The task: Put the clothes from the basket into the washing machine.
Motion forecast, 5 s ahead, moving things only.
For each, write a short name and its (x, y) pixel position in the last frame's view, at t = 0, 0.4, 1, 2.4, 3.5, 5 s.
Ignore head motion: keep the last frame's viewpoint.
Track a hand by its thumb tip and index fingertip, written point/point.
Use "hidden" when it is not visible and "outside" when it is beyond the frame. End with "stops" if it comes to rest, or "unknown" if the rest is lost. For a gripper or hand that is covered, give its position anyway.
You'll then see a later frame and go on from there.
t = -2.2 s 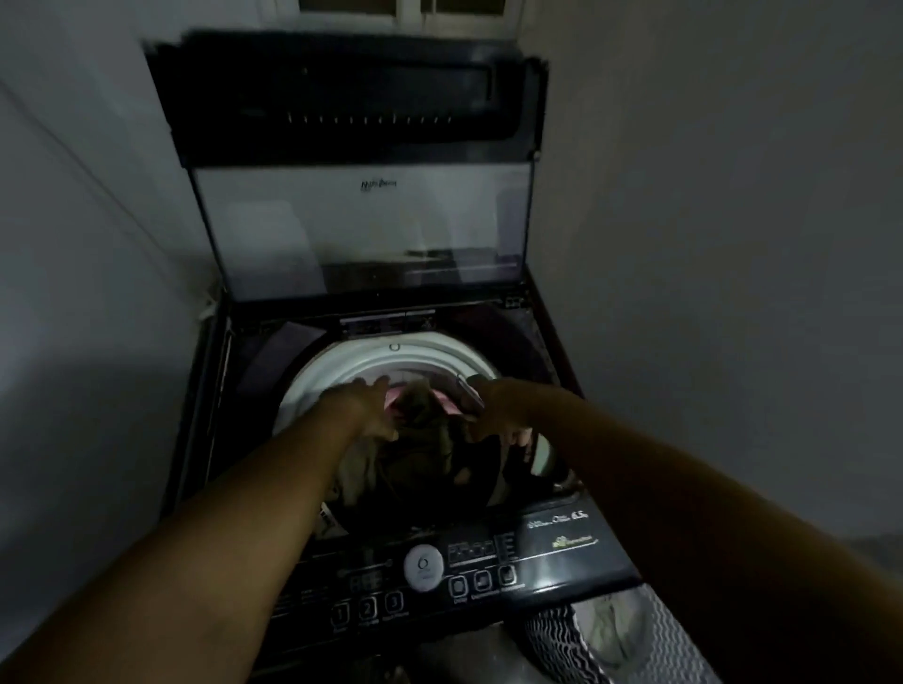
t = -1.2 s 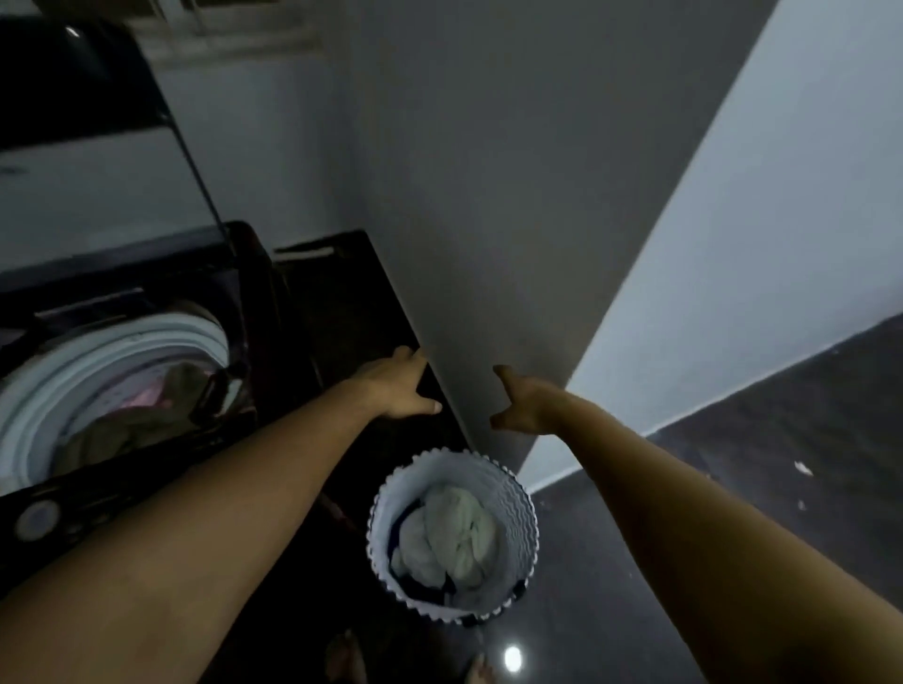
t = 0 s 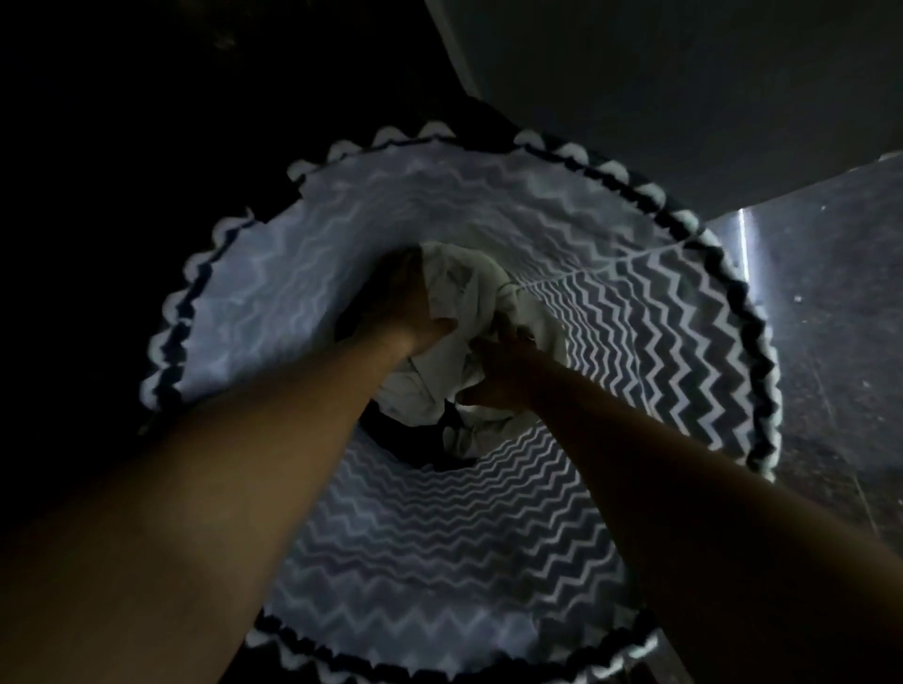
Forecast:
white fringed towel: (454, 338) (456, 340) (528, 436) hidden hidden hidden
left hand: (462, 317)/(428, 252) (447, 299)/(430, 287) (598, 535)/(594, 510) unknown
right hand: (456, 395)/(463, 324) (455, 347)/(501, 297) (600, 461)/(571, 351) unknown

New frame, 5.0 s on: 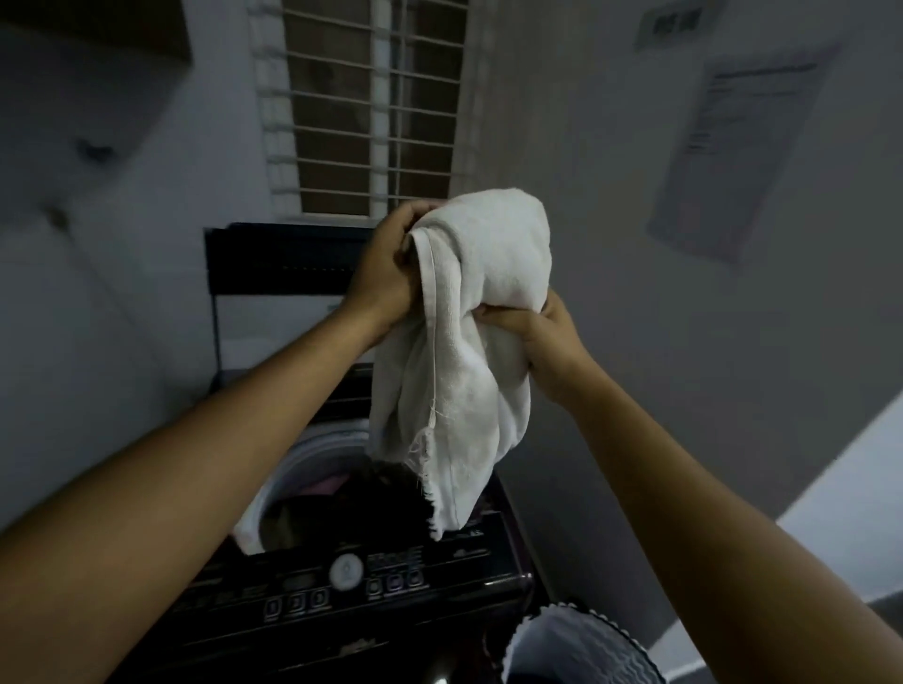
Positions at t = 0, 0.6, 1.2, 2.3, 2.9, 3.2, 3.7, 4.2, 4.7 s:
white fringed towel: (463, 331) (316, 400) (329, 484) (348, 503) (363, 496) stops
left hand: (444, 236)/(449, 220) (260, 363)/(259, 355) (315, 488)/(315, 435) (335, 522)/(322, 501) (381, 458)/(377, 413) (523, 460)/(515, 413) (611, 595)/(603, 558) outside/(539, 678) outside
right hand: (478, 318)/(488, 287) (360, 378)/(372, 365) (364, 466)/(369, 451) (382, 516)/(392, 510) (431, 449)/(435, 430) (564, 465)/(561, 438) (653, 602)/(648, 578) outside outside

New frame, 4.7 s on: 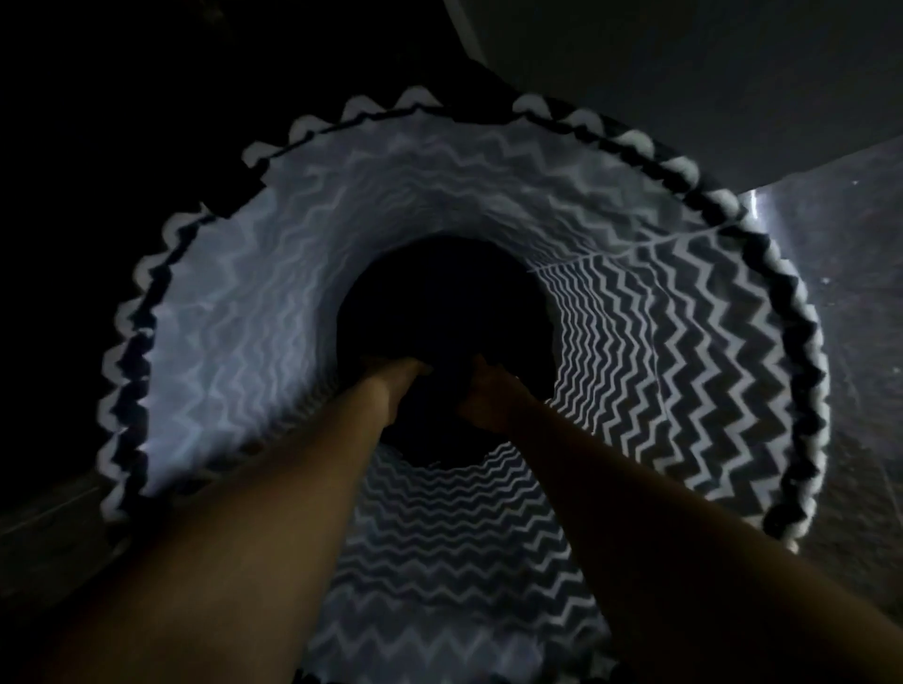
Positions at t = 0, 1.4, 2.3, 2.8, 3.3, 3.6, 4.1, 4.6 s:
blue satin garment: (444, 346) (449, 395) hidden hidden hidden hidden hidden hidden
left hand: (440, 368)/(404, 371) (439, 390)/(457, 370) unknown
right hand: (441, 395)/(472, 348) (478, 419)/(466, 395) unknown

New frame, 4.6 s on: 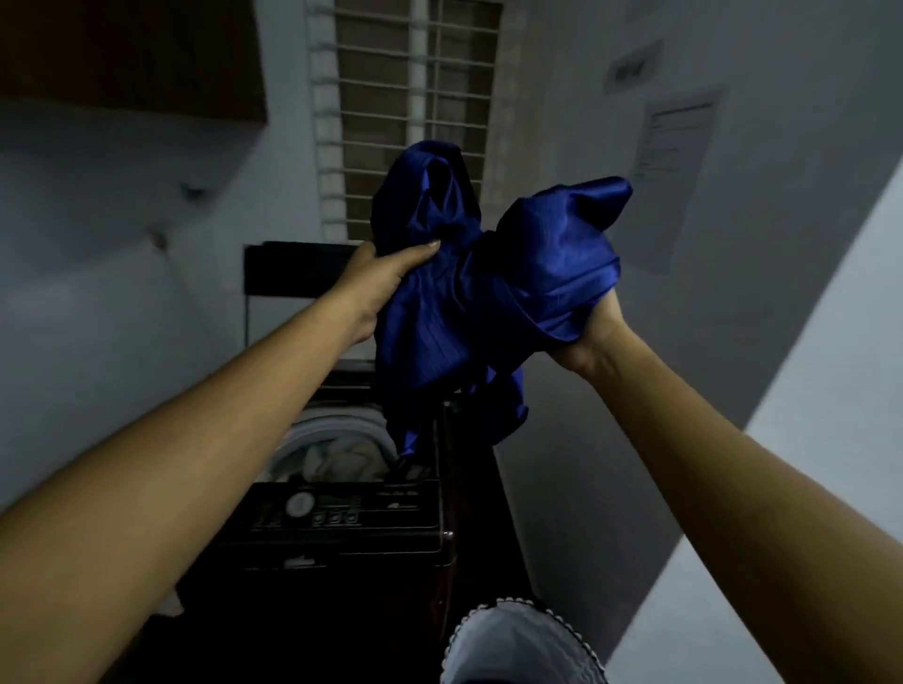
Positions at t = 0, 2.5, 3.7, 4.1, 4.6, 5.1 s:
blue satin garment: (473, 289) (334, 505) (316, 458) stops
left hand: (444, 244)/(421, 235) (318, 470)/(311, 468) (548, 510)/(541, 489) (562, 598)/(553, 579) (507, 659)/(515, 646) outside/(502, 682)
right hand: (569, 247)/(536, 253) (345, 522)/(356, 525) (575, 551)/(585, 535) (598, 631)/(609, 621) outside outside

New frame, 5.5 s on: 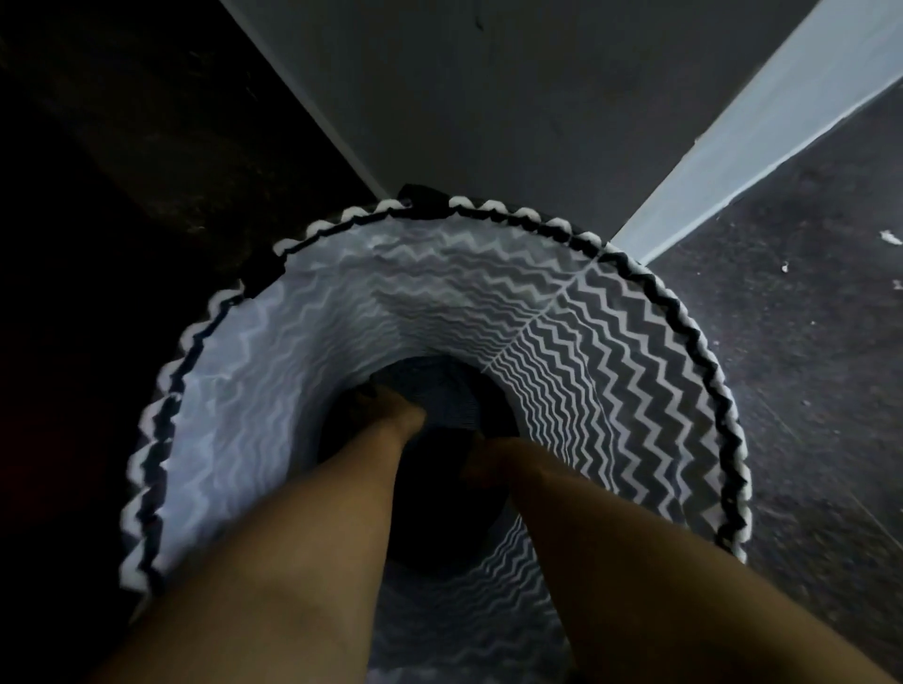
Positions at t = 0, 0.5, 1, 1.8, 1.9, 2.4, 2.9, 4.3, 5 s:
dark gray striped shirt: (430, 444) (437, 428) (469, 452) hidden hidden hidden hidden hidden hidden
left hand: (420, 414)/(376, 391) (425, 423)/(410, 409) (474, 457)/(462, 382) unknown
right hand: (451, 480)/(469, 450) (434, 460)/(473, 416) (492, 441)/(492, 401) unknown

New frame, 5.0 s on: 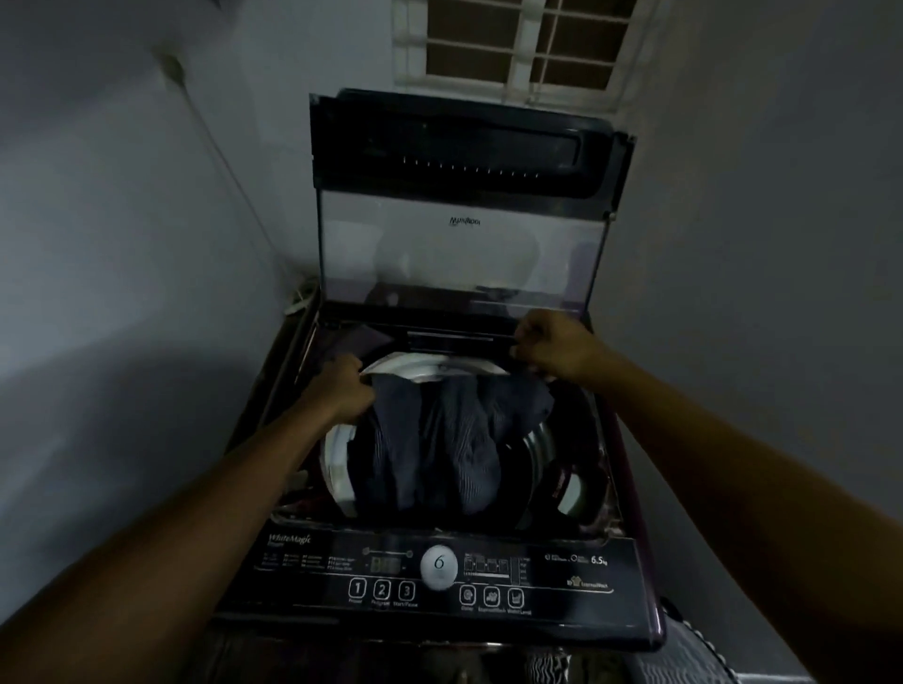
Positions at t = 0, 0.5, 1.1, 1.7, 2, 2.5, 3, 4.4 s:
olive green garment: outside outside outside outside outside outside outside (591, 672)
left hand: (378, 400)/(369, 386) (411, 502)/(399, 426) (406, 508)/(413, 436) (463, 416)/(464, 379) (601, 419)/(603, 390) outside outside (590, 642)/(580, 640)
right hand: (515, 354)/(523, 350) (470, 503)/(467, 462) (483, 506)/(479, 462) (511, 443)/(526, 430) (658, 461)/(678, 443) outside outside outside

